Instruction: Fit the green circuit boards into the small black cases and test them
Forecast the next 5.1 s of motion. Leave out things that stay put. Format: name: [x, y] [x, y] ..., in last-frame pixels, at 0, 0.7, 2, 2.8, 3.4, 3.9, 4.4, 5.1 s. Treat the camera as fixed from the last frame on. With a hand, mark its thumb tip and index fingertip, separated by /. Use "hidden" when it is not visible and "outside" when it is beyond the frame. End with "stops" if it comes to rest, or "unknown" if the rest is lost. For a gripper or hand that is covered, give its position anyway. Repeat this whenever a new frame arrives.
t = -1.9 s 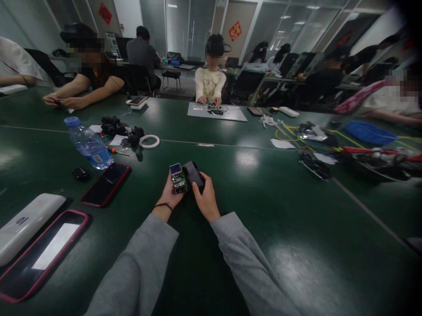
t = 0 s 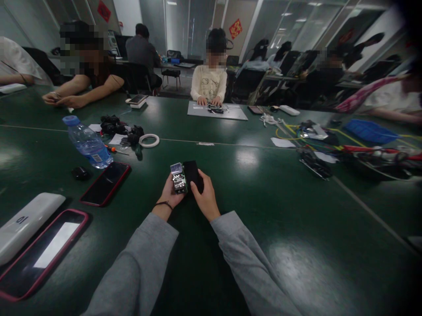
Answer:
small black case: [193, 176] [194, 175] [196, 175] [196, 175] [205, 174] stops
right hand: [194, 183]/[199, 170] [194, 183]/[200, 170] [196, 183]/[202, 170] [196, 182]/[202, 169] [213, 175]/[212, 172] [220, 173]/[216, 172] [217, 173]/[215, 171] [204, 180]/[212, 169]

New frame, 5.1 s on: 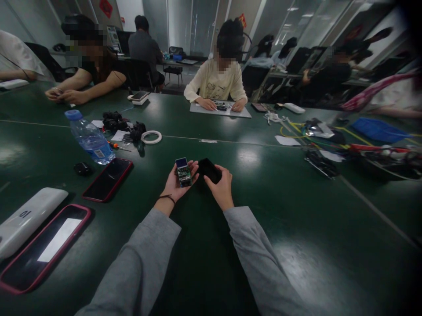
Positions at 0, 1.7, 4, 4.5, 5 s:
green circuit board with small screen: [183, 172] [186, 169] hidden hidden [310, 176]
small black case: [210, 170] [332, 198] [332, 198] [332, 198] [316, 185]
right hand: [207, 177]/[216, 166] [267, 186]/[283, 176] unknown

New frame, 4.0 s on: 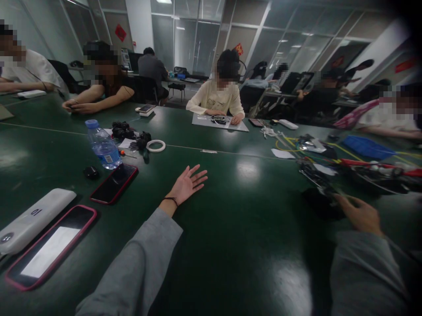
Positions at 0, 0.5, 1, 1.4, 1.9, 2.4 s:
green circuit board with small screen: hidden hidden [305, 187] [231, 172] [203, 184] [203, 187]
small black case: [322, 205] [322, 205] [307, 193] [234, 178] [205, 194] [206, 202]
left hand: [189, 167]/[200, 166] [190, 168]/[200, 166] [190, 168]/[201, 167] [188, 168]/[193, 165] [199, 180]/[200, 174] [196, 182]/[195, 175]

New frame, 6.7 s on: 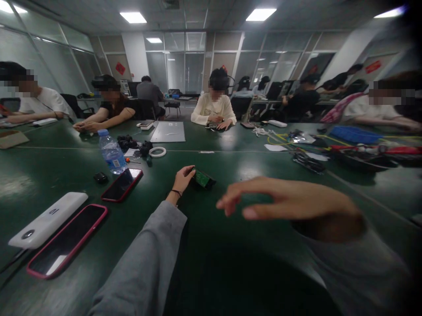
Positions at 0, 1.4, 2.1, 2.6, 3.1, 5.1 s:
green circuit board with small screen: [202, 178] [203, 182] [199, 180] [196, 179] hidden [181, 173]
small black case: [204, 183] [206, 180] [208, 179] [210, 182] [217, 177] [333, 193]
left hand: [195, 171]/[194, 166] [195, 175]/[193, 170] [193, 173]/[191, 173] [202, 189]/[192, 167] unknown
right hand: [241, 209]/[223, 201] [205, 191]/[209, 172] [206, 190]/[209, 173] [212, 193]/[212, 175] [219, 184]/[222, 174] [295, 178]/[309, 163]

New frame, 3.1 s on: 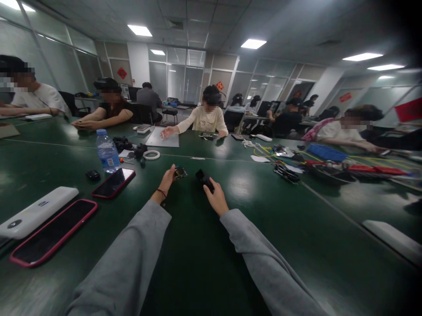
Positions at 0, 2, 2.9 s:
green circuit board with small screen: hidden [172, 175] [186, 175]
small black case: [204, 180] [298, 198] [291, 192]
right hand: [206, 186]/[209, 178] [270, 185]/[281, 171] [179, 179]/[187, 173]

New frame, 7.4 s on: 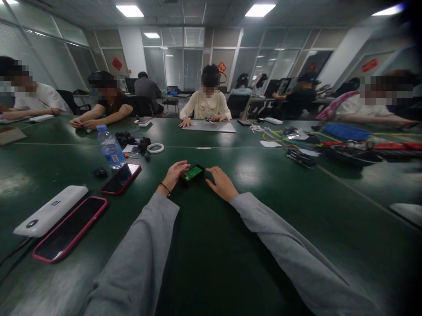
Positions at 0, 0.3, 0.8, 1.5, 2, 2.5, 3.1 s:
green circuit board with small screen: [193, 173] [194, 174] [201, 173] [201, 172] [202, 170] [207, 166] hidden
small black case: [194, 176] [195, 178] [201, 178] [203, 178] [206, 175] [210, 172] [204, 172]
left hand: [187, 166]/[186, 162] [191, 171]/[190, 166] [195, 172]/[195, 172] [206, 179]/[200, 166] [205, 173]/[202, 164] [200, 169]/[201, 167] [195, 164]/[202, 168]
right hand: [209, 180]/[206, 169] [201, 188]/[198, 179] [199, 182]/[205, 169] [203, 181]/[207, 171] [204, 177]/[208, 167] [203, 174]/[216, 159] [201, 175]/[212, 159]

